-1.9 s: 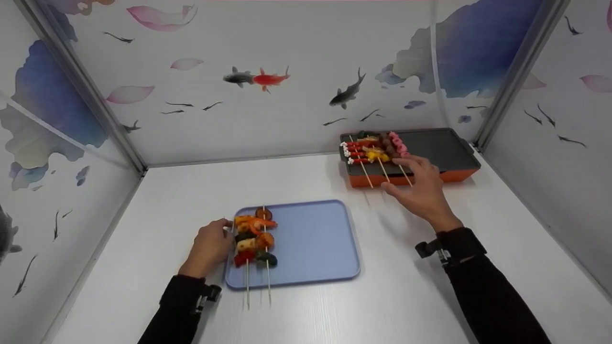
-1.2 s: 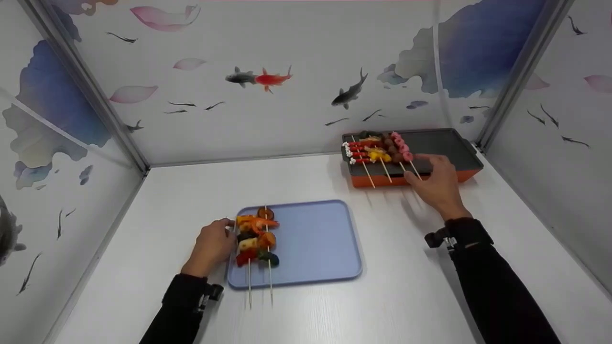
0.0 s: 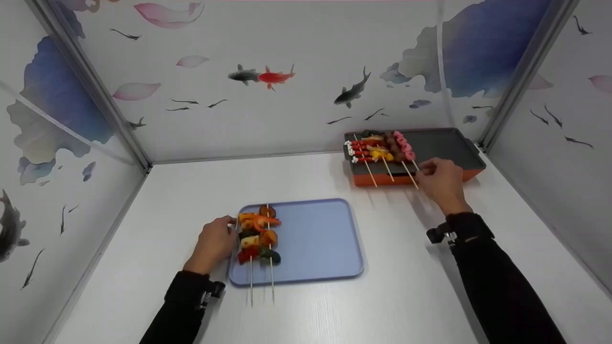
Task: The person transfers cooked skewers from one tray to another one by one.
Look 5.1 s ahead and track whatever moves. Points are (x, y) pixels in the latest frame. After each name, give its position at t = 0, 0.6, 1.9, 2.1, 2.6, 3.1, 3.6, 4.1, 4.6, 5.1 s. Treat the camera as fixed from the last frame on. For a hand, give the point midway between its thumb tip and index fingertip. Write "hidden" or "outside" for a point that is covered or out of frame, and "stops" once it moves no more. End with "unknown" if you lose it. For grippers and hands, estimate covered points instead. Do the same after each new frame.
pink ball skewer: (407, 151) (408, 151) (411, 154) (412, 154) (412, 155) (414, 153) (415, 150) (410, 147) (403, 146) (394, 149)
right hand: (422, 171) (423, 172) (428, 181) (427, 182) (425, 184) (425, 183) (424, 181) (419, 181) (412, 181) (404, 184)

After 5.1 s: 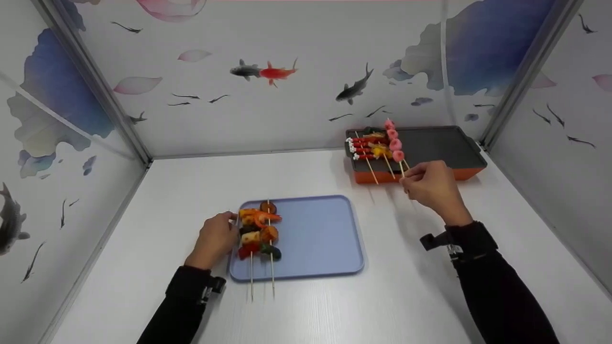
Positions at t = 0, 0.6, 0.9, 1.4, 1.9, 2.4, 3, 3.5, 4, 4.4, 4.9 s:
pink ball skewer: (396, 146) (382, 154) (377, 157) (369, 163) (355, 171) (343, 186) (326, 201) (314, 210) (301, 219) (291, 226) (290, 228)
right hand: (405, 182) (393, 191) (388, 194) (380, 200) (368, 209) (359, 221) (344, 236) (334, 245) (321, 254) (311, 261) (306, 264)

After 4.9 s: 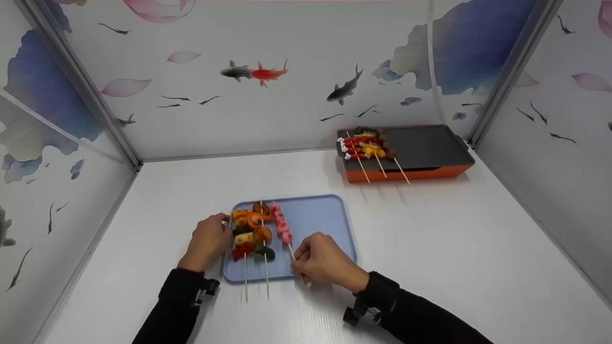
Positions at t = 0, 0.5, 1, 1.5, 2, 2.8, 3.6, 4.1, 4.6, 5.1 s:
right hand: (300, 263) (290, 270) (286, 274) (281, 273) (279, 271) (283, 268) (294, 253) (301, 235) (308, 227) (322, 215)

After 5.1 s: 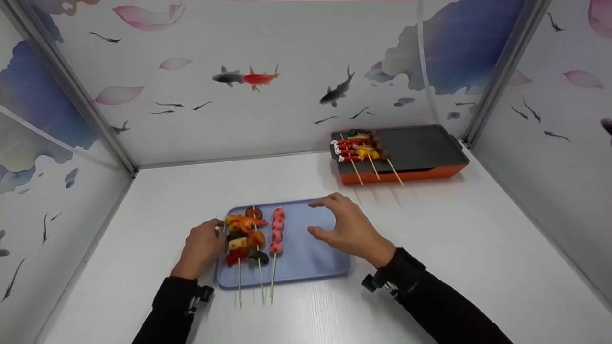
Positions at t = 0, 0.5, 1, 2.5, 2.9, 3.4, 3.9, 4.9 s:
right hand: (314, 219) (333, 205) (359, 185) (390, 168) (392, 168) (395, 169) (400, 171) (401, 180)

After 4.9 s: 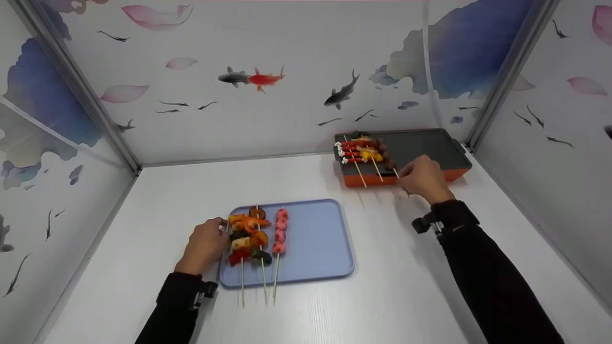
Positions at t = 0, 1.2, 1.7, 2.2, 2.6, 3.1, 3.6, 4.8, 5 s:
brown meatball skewer: (387, 157) (386, 146) (371, 154) (355, 164) (343, 180) (326, 202) (316, 218) (295, 234) (291, 233)
right hand: (404, 183) (397, 179) (383, 187) (368, 201) (358, 216) (344, 236) (334, 251) (312, 267) (306, 268)

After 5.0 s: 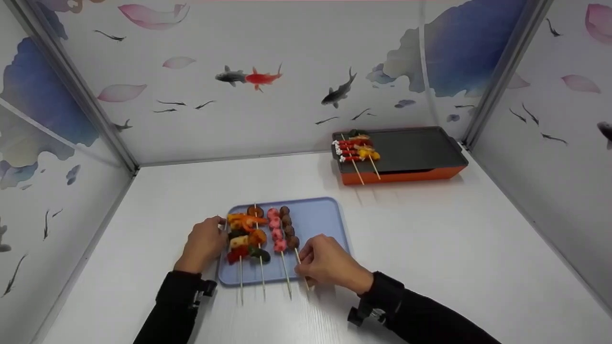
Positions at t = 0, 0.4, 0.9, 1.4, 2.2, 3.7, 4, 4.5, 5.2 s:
right hand: (305, 265) (299, 268) (299, 269) (299, 266) (302, 250) (319, 207) (330, 196) (350, 178) (372, 169)

